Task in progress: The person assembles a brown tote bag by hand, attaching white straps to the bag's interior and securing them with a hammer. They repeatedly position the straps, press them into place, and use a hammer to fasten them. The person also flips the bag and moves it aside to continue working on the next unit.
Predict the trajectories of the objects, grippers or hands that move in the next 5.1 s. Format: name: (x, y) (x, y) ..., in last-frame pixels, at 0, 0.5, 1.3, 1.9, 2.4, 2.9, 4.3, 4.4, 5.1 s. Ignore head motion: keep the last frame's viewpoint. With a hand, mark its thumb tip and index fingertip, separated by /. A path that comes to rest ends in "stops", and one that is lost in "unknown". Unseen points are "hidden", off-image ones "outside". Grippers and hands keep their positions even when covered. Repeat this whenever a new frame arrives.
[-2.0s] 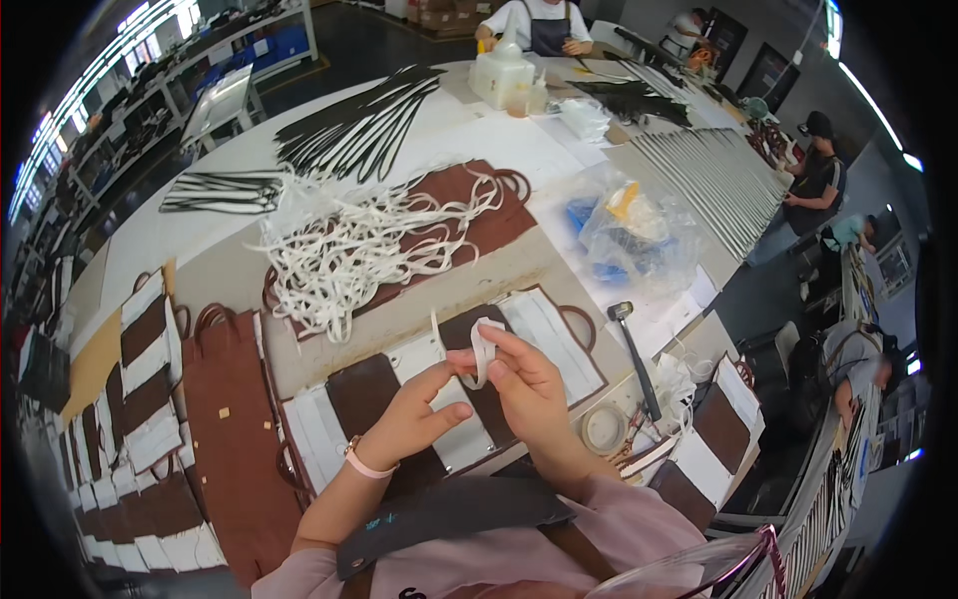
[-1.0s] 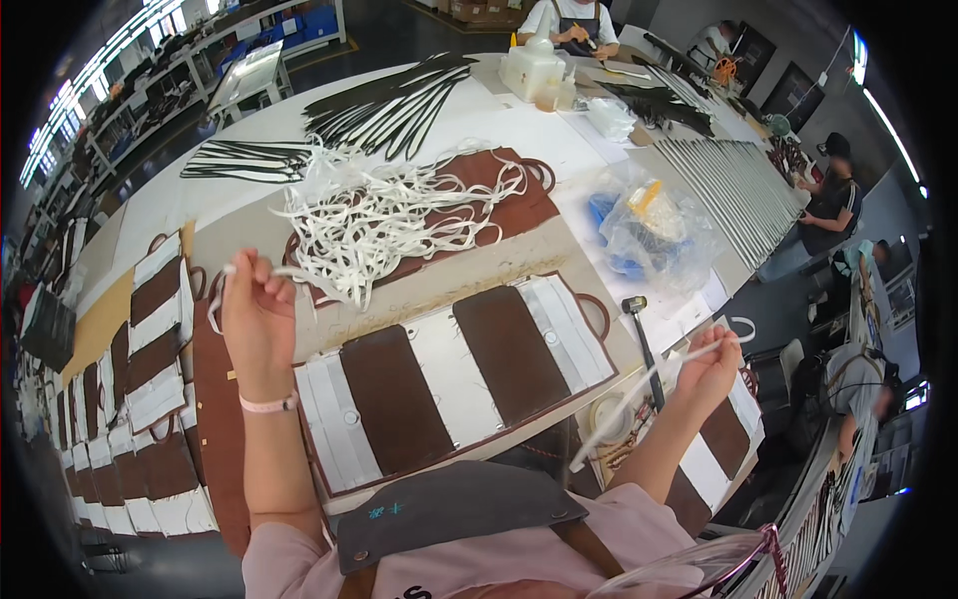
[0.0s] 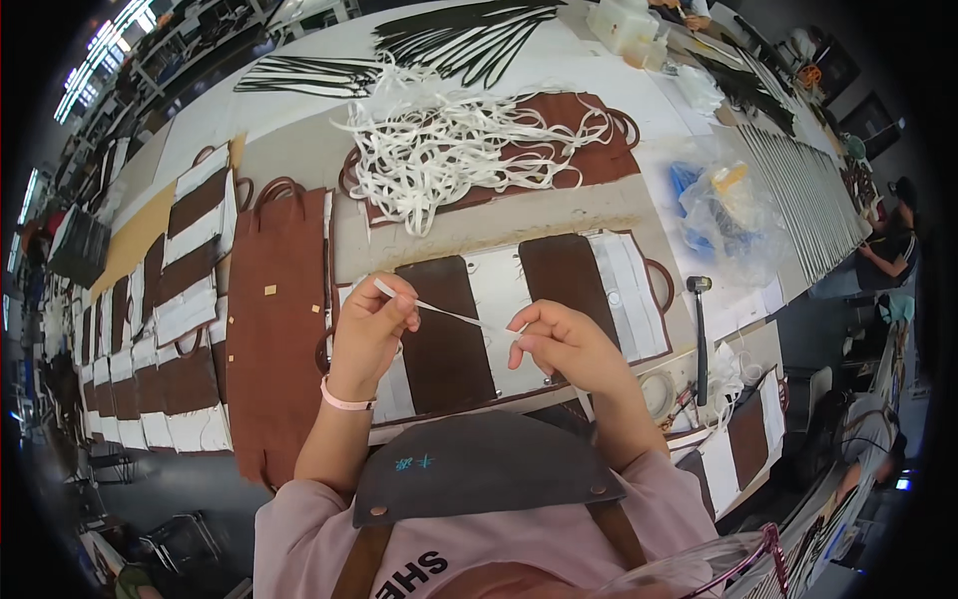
white strap: (457, 316) (530, 277) (580, 279) (580, 301) (584, 331) (553, 335) stops
brown and white tote bag panel: (506, 322) (507, 326) (500, 346) (505, 375) stops
left hand: (404, 295)/(406, 295) (338, 335)/(334, 337) (304, 381)/(298, 357) (443, 451)/(438, 400) (436, 440)/(431, 397) (429, 444)/(422, 403) (438, 441)/(429, 401) stops
right hand: (521, 344)/(510, 332) (628, 303)/(630, 305) (651, 293)/(663, 304) (620, 354)/(626, 344) (593, 404)/(592, 401) (628, 304)/(625, 294) (628, 291)/(628, 287) (632, 293)/(631, 290) (633, 286)/(632, 280)

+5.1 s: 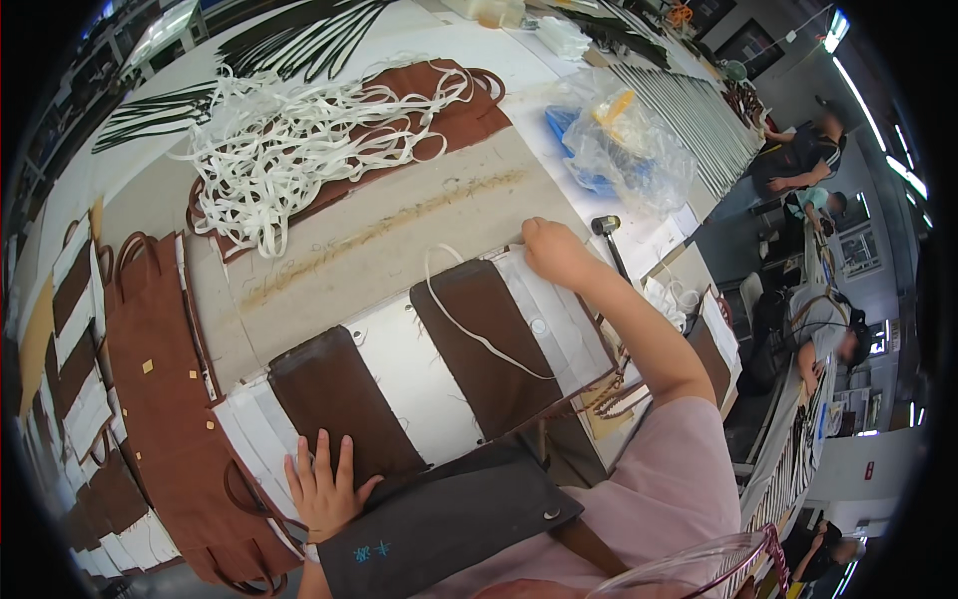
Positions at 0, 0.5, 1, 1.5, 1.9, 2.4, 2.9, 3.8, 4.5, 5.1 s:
white-handled pointed tool with red cord: hidden hidden hidden hidden hidden hidden hidden (718, 379) (827, 533) (839, 409)
right hand: (533, 246)/(530, 240) (533, 252)/(529, 247) (527, 236)/(526, 237) (528, 245)/(523, 241) (544, 228)/(539, 228) (638, 335)/(630, 339) (626, 371)/(629, 364) (714, 391)/(714, 375) (835, 540)/(841, 527) (846, 404)/(846, 388)

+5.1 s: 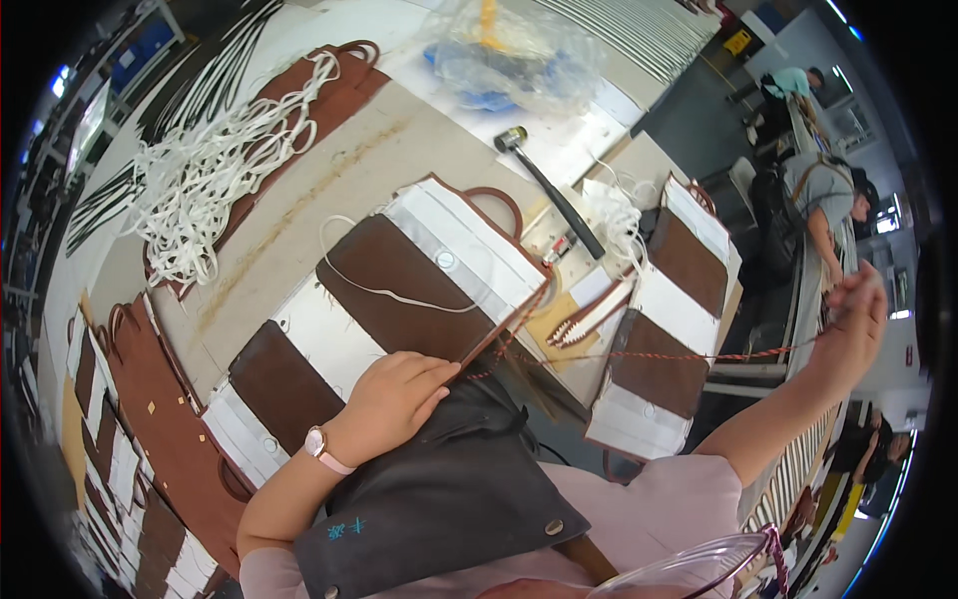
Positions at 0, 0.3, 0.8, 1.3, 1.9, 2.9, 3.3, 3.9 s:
white-handled pointed tool with red cord: (856, 292) (530, 170) (444, 196) (441, 197) (442, 200) (439, 196) (482, 115) (445, 195)
left hand: (442, 395)/(453, 367) (441, 311)/(438, 261) (460, 260)/(433, 207) stops
right hand: (864, 284)/(860, 263) (536, 193)/(523, 163) (457, 215)/(440, 191) (453, 213)/(439, 190) (452, 218)/(440, 192) (447, 214)/(437, 186) (489, 148)/(474, 122) (457, 208)/(439, 187)

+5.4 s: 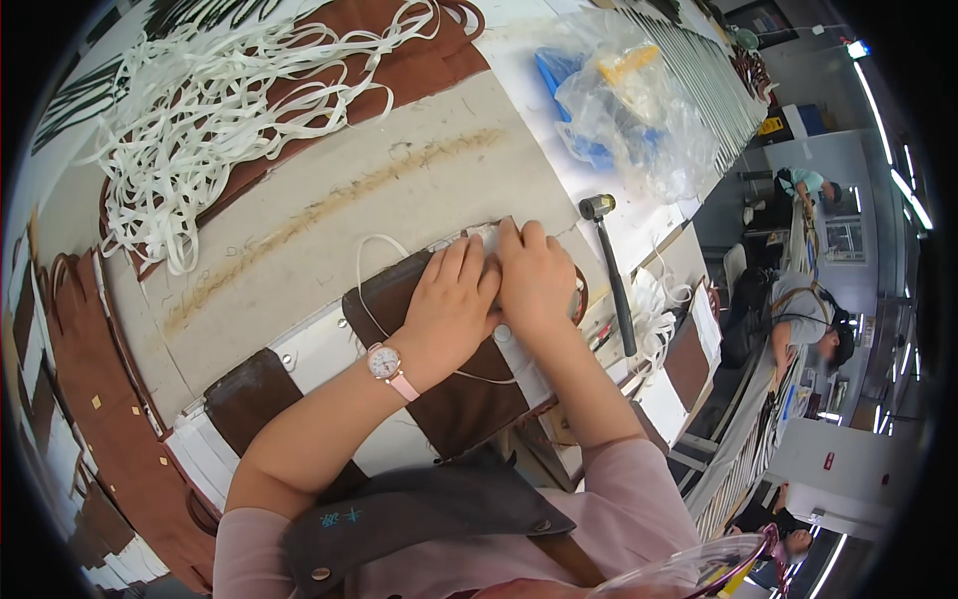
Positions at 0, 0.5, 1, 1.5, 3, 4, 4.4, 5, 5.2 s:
white-handled pointed tool with red cord: (504, 234) (499, 243) (503, 237) (498, 240) (571, 182) (506, 229) (516, 227) (507, 235) (503, 233)
right hand: (505, 255)/(509, 223) (500, 264)/(503, 235) (503, 258)/(506, 228) (499, 264)/(501, 232) (579, 210)/(566, 178) (511, 250)/(505, 220) (536, 238)/(530, 210) (515, 257)/(509, 228) (513, 254)/(505, 225)

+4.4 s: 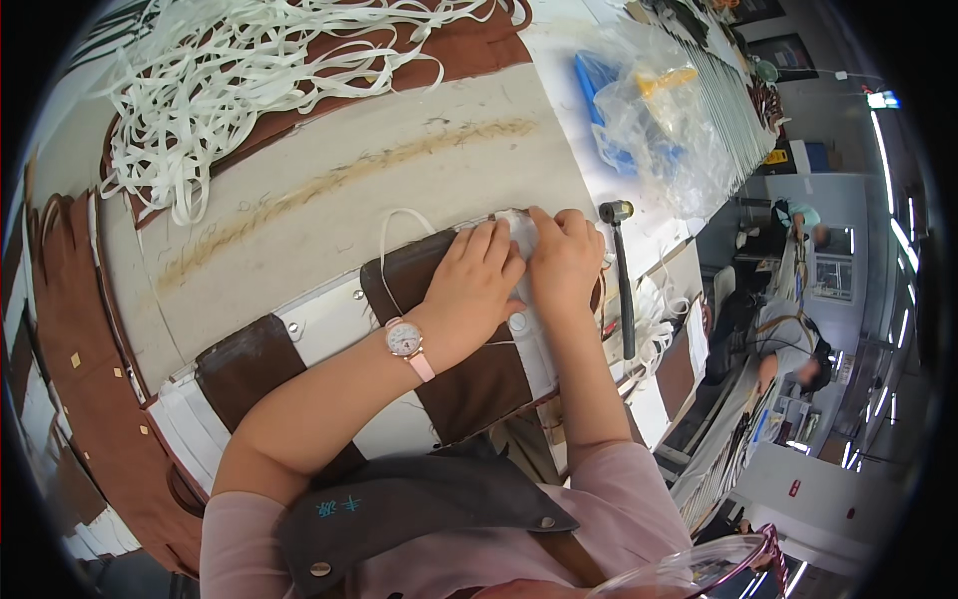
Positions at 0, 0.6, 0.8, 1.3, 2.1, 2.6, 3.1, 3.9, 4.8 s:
white-handled pointed tool with red cord: (534, 219) (525, 225) (522, 222) (615, 135) (539, 198) (551, 200) (521, 222) (542, 198) (528, 215)
right hand: (553, 232)/(550, 203) (530, 247)/(528, 219) (529, 244)/(524, 215) (614, 166)/(602, 130) (555, 215)/(537, 191) (565, 220)/(550, 194) (537, 236)/(519, 213) (553, 219)/(539, 196) (545, 229)/(530, 206)

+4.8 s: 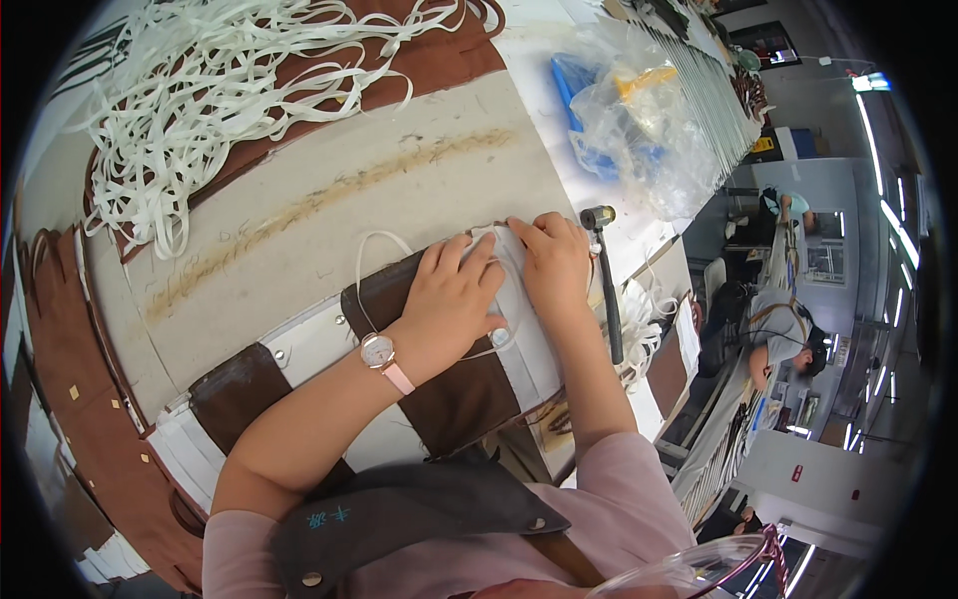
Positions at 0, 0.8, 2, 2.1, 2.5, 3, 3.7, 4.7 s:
white strap: (368, 317) (368, 317) (319, 439) (319, 438) (328, 384) (347, 341) (348, 396) (281, 381)
white-handled pointed tool with red cord: (512, 228) (662, 310) hidden hidden hidden hidden hidden hidden
left hand: (496, 323)/(496, 268) (505, 286)/(516, 237) (217, 470)/(212, 464) (203, 469)/(201, 465) (188, 441)/(197, 428) (214, 409)/(220, 399) (233, 437)/(240, 424) (241, 444)/(201, 409)
right hand: (529, 242)/(513, 219) (662, 324)/(675, 290) (447, 382)/(448, 376) (474, 366)/(475, 363) (524, 301)/(526, 302) (513, 259)/(517, 263) (562, 230)/(566, 224) (210, 408)/(216, 406)

